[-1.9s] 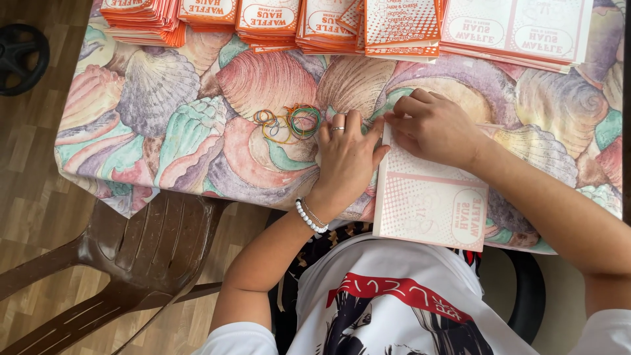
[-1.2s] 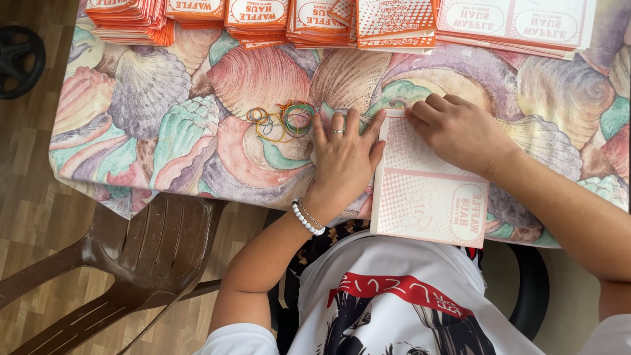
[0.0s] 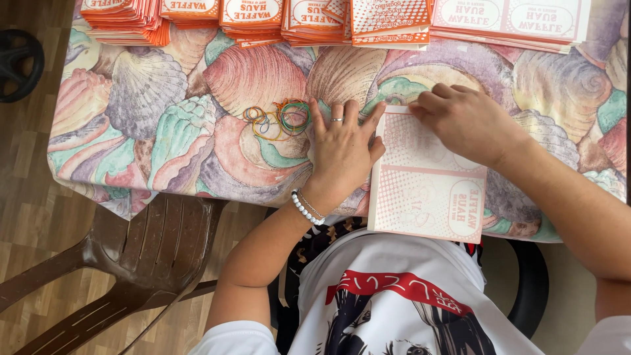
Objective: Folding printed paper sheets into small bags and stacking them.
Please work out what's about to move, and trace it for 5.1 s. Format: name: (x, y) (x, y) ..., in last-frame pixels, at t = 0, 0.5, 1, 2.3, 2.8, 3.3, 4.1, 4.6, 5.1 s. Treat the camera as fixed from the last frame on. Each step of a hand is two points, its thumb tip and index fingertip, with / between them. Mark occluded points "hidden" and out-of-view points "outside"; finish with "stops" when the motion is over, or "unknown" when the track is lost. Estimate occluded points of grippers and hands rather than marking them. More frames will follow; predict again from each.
orange and white printed paper sheet: (428, 172) (428, 171) (428, 171) (428, 172) (427, 172) (429, 171) (429, 172) (429, 175) (494, 137)
left hand: (378, 139)/(381, 107) (394, 136)/(408, 103) (407, 133)/(415, 102) (410, 139)/(429, 106) (412, 138)/(431, 106) (414, 138)/(431, 106) (408, 139)/(431, 108) (413, 113)/(418, 105) (475, 100)/(461, 37)
right hand: (424, 117)/(425, 117) (440, 114)/(432, 110) (444, 115)/(454, 121) (479, 119)/(470, 119) (482, 127)/(462, 120) (465, 123)/(459, 120) (504, 129)/(487, 121) (510, 142)/(509, 114) (531, 132)/(546, 109)

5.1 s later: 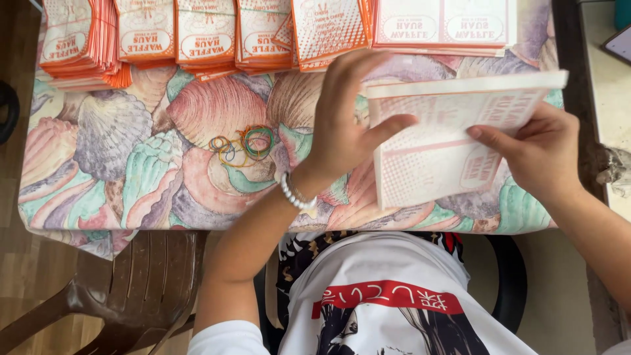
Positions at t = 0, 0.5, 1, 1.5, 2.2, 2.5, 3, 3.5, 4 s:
orange and white printed paper sheet: (444, 141) (467, 131) (408, 174) (387, 137) (358, 152) (357, 155) (361, 157) (376, 168) (395, 122)
left hand: (408, 114)/(384, 59) (387, 139)/(391, 129) (367, 123)/(378, 130) (335, 137)/(327, 89) (345, 138)/(333, 121) (342, 136)/(330, 123) (342, 137)/(329, 128) (357, 139)/(346, 137) (363, 123)/(355, 124)
right hand: (474, 133)/(485, 111) (491, 121)/(507, 99) (533, 160)/(497, 67) (405, 127)/(409, 58) (407, 158)/(404, 143) (406, 142)/(417, 84) (413, 135)/(426, 110) (430, 132)/(436, 106) (368, 160)/(389, 135)

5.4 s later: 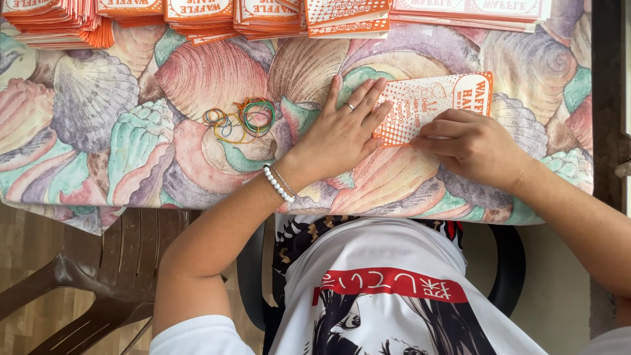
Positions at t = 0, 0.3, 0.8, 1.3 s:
right hand: (430, 144)/(412, 141) (409, 129)/(403, 112) (467, 94)/(469, 80) (454, 144)/(433, 145)

